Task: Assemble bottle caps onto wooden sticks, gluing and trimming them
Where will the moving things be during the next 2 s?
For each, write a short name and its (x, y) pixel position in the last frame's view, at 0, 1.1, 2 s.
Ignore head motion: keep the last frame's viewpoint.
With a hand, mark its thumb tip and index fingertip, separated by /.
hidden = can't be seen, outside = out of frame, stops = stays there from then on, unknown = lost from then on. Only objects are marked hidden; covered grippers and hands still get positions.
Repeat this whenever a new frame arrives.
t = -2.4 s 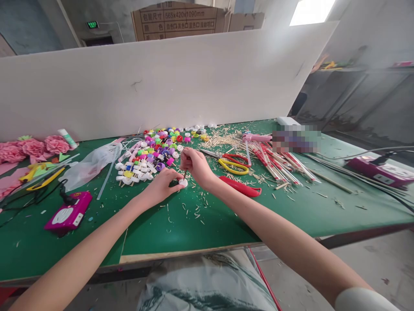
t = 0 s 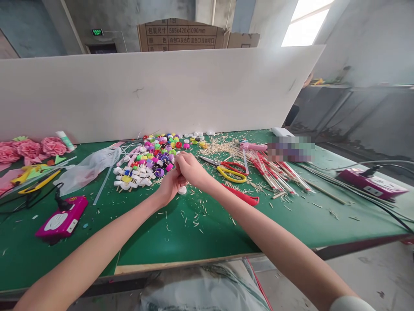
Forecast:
right hand: (176, 154)/(181, 165) (165, 147)/(165, 156) (167, 148)/(165, 152)

